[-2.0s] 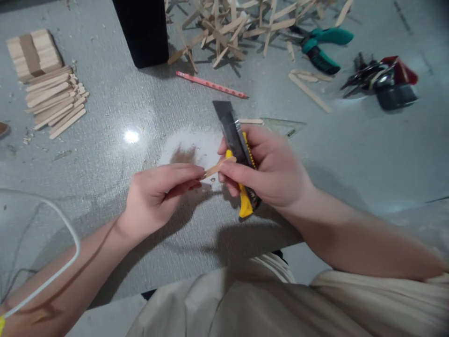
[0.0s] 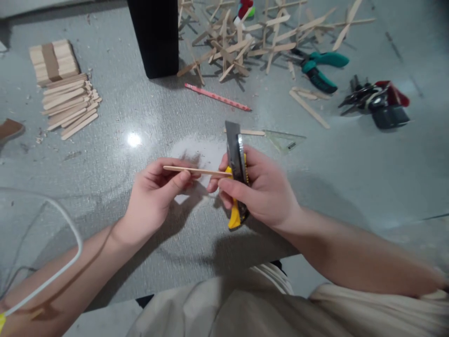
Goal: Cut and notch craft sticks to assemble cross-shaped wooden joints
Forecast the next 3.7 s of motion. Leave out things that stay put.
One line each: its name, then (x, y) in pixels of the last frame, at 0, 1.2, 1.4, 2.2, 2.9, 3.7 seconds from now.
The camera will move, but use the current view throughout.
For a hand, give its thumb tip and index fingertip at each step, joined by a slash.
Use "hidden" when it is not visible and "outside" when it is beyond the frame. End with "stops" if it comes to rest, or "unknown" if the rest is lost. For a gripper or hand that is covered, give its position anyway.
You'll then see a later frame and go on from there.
yellow and black utility knife: (236, 173) (230, 177) (228, 178) (223, 177) stops
wooden craft stick: (198, 171) (178, 173) (186, 173) (190, 169) stops
left hand: (191, 173)/(186, 170) (178, 166)/(176, 145) (187, 169)/(173, 142) (191, 166)/(191, 160) (195, 174)/(193, 160) (192, 175)/(188, 168)
right hand: (218, 178)/(227, 171) (221, 181)/(208, 173) (219, 183)/(205, 175) (221, 179)/(211, 168) (221, 176)/(208, 165) (220, 179)/(206, 165)

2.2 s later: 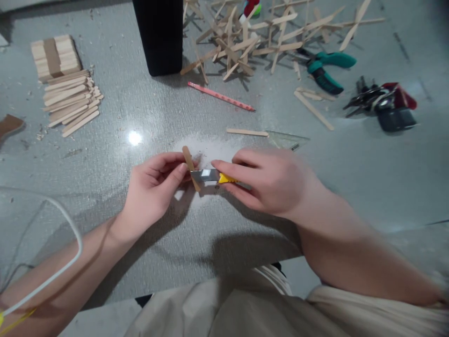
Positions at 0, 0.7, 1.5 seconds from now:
left hand: (193, 165)/(193, 160) (197, 174)/(195, 160) (194, 175)/(190, 168)

